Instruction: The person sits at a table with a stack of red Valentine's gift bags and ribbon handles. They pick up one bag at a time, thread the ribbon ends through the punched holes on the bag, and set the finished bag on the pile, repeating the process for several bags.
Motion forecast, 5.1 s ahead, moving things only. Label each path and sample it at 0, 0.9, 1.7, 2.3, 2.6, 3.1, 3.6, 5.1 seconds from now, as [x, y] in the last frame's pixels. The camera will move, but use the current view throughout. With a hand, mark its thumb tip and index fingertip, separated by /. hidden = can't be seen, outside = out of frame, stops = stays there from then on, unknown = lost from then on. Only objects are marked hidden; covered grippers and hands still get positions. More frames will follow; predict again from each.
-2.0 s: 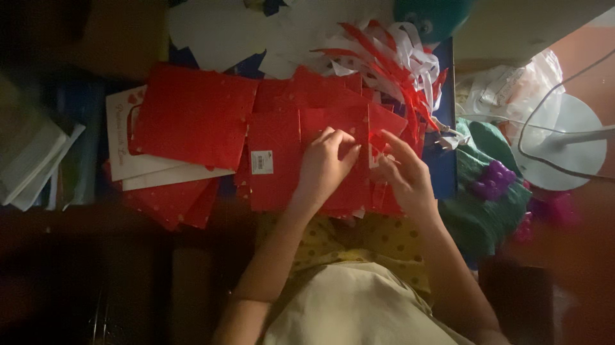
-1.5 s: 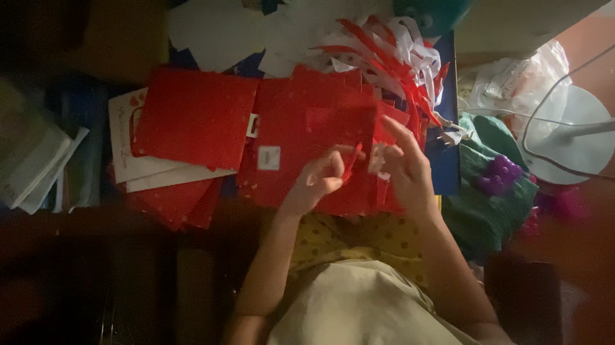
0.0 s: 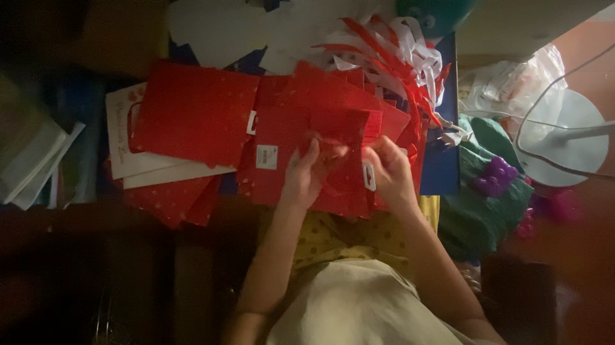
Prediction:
red ribbon handle: [329, 153] [321, 153] [312, 138] [315, 129] [314, 132] [315, 130] [311, 129] [376, 164]
left hand: [312, 141]/[326, 143] [337, 149]/[336, 150] [317, 140]/[313, 133] [357, 179]/[347, 171] [348, 176]/[340, 169] [352, 177]/[343, 171] stops
right hand: [367, 150]/[365, 157] [362, 150]/[359, 146] [363, 149]/[362, 144] [366, 171]/[361, 159] [354, 185]/[354, 175] [358, 179]/[361, 174] [360, 184]/[360, 173] [384, 166]/[389, 156]

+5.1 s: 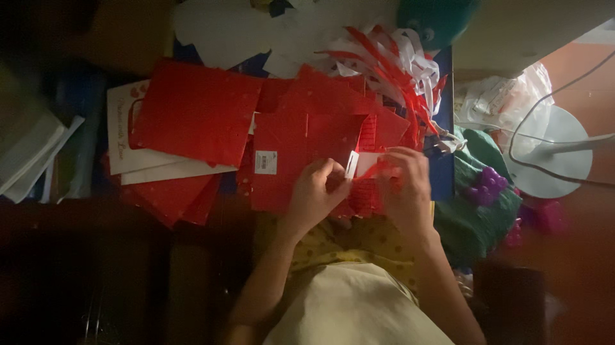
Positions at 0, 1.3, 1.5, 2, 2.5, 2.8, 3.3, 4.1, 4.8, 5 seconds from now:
red Valentine's gift bag: [307, 161] [309, 162] [308, 162] [306, 161] [300, 162] [337, 140] [242, 98] [207, 98] stops
red Valentine's gift bag: [338, 103] [338, 103] [338, 103] [338, 103] [338, 103] [338, 103] [338, 103] [338, 103] [320, 160] [319, 159]
red ribbon handle: [373, 169] [367, 180] [366, 180] [396, 76] hidden hidden hidden hidden hidden hidden
left hand: [349, 180]/[342, 178] [348, 188]/[348, 180] [349, 188]/[345, 181] [352, 182]/[346, 177] [344, 175]/[344, 167] [348, 198]/[349, 188] [324, 202]/[322, 199] [362, 160]/[364, 149] [357, 164]/[351, 157] [356, 175]/[352, 172]
right hand: [381, 171]/[386, 161] [370, 180]/[366, 172] [372, 181]/[364, 176] [399, 88]/[390, 76] [377, 165]/[383, 145] [402, 160]/[396, 145] [294, 115]/[284, 99] [399, 161]/[403, 138] [378, 161]/[374, 142] [369, 170]/[363, 148]

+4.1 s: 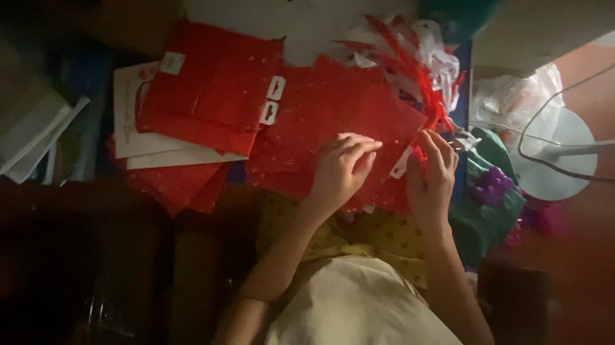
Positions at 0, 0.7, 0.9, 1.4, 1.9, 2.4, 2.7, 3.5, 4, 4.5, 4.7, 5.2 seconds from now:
red Valentine's gift bag: [350, 129] [324, 149] [323, 149] [330, 147] [333, 143] stops
red ribbon handle: hidden hidden hidden [353, 158] [340, 154] [347, 151] [349, 150] [339, 140] [328, 143] [344, 141] [342, 142] [340, 145]
left hand: [373, 154]/[376, 142] [367, 157]/[360, 150] [365, 168]/[361, 166] [352, 168]/[352, 161] [325, 152]/[327, 154] [358, 157]/[356, 146] [365, 162]/[359, 141] [363, 147]/[360, 145] [358, 149]/[354, 149] [371, 153]/[367, 148] stops
right hand: [410, 156]/[417, 133] [389, 155]/[386, 135] [378, 164]/[374, 142] [371, 165]/[373, 161] [369, 163]/[370, 164] [369, 162]/[366, 151] [370, 163]/[366, 152] [374, 163]/[372, 151] [376, 163]/[374, 151] [378, 161]/[376, 155] stops

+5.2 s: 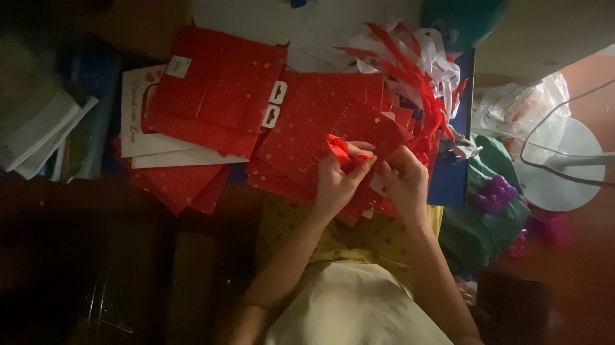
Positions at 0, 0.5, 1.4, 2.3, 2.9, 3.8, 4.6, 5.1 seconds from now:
red Valentine's gift bag: [334, 143] [337, 141] [334, 141] [336, 133] stops
red ribbon handle: [342, 149] [348, 146] [345, 147] [362, 158] [374, 172] [387, 169] stops
left hand: [371, 158]/[367, 155] [376, 154]/[371, 153] [369, 152]/[367, 150] [366, 175]/[361, 174] [382, 181]/[365, 172] [377, 175]/[365, 174] [373, 177]/[361, 172] [372, 178]/[362, 172]
right hand: [381, 161]/[383, 159] [390, 161]/[389, 161] [387, 159]/[386, 156] [384, 179]/[382, 169] [390, 180]/[387, 172] [395, 169]/[395, 167] [381, 175]/[387, 165] [387, 177]/[392, 166]

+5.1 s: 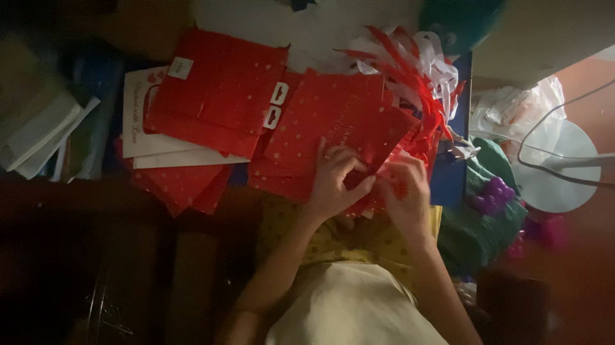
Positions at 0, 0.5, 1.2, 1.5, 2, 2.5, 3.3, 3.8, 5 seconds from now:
red Valentine's gift bag: [337, 132] [337, 133] [340, 141] [340, 140] [339, 142] [339, 141] [337, 144] [316, 142] [321, 163]
red ribbon handle: [383, 173] [382, 173] [363, 172] [366, 173] [370, 175] [393, 173] [408, 78] hidden hidden
left hand: [372, 179]/[361, 174] [371, 177]/[361, 171] [358, 171]/[355, 170] [364, 182]/[361, 174] [365, 178]/[361, 175] [375, 194]/[363, 174] [375, 221]/[378, 174] [365, 198]/[363, 180] [370, 153]/[370, 138]
right hand: [386, 179]/[391, 168] [381, 176]/[386, 169] [385, 181]/[382, 174] [384, 184]/[382, 175] [385, 186]/[382, 179] [401, 172]/[393, 170] [423, 116]/[403, 100] [404, 188]/[382, 160] [390, 167]/[383, 144]

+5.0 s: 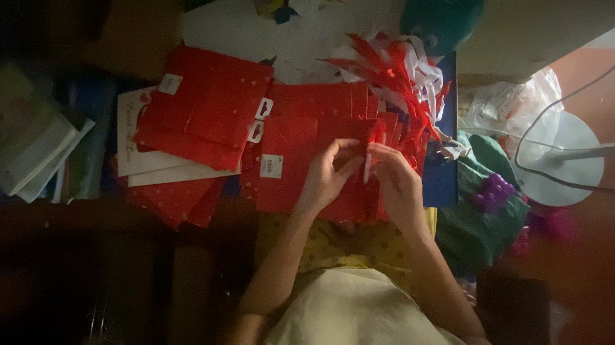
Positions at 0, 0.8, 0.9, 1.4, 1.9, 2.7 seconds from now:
red ribbon handle: [373, 137] [348, 164] [340, 164] [347, 160] [341, 167] [342, 149]
left hand: [362, 155]/[361, 141] [339, 166]/[341, 169] [332, 165]/[331, 166] [355, 164]/[353, 161] [329, 151]/[340, 163] [342, 157]/[341, 144]
right hand: [383, 169]/[375, 146] [364, 166]/[379, 143] [363, 165]/[377, 148] [365, 168]/[366, 154] [371, 164]/[364, 164] [367, 165]/[366, 156]

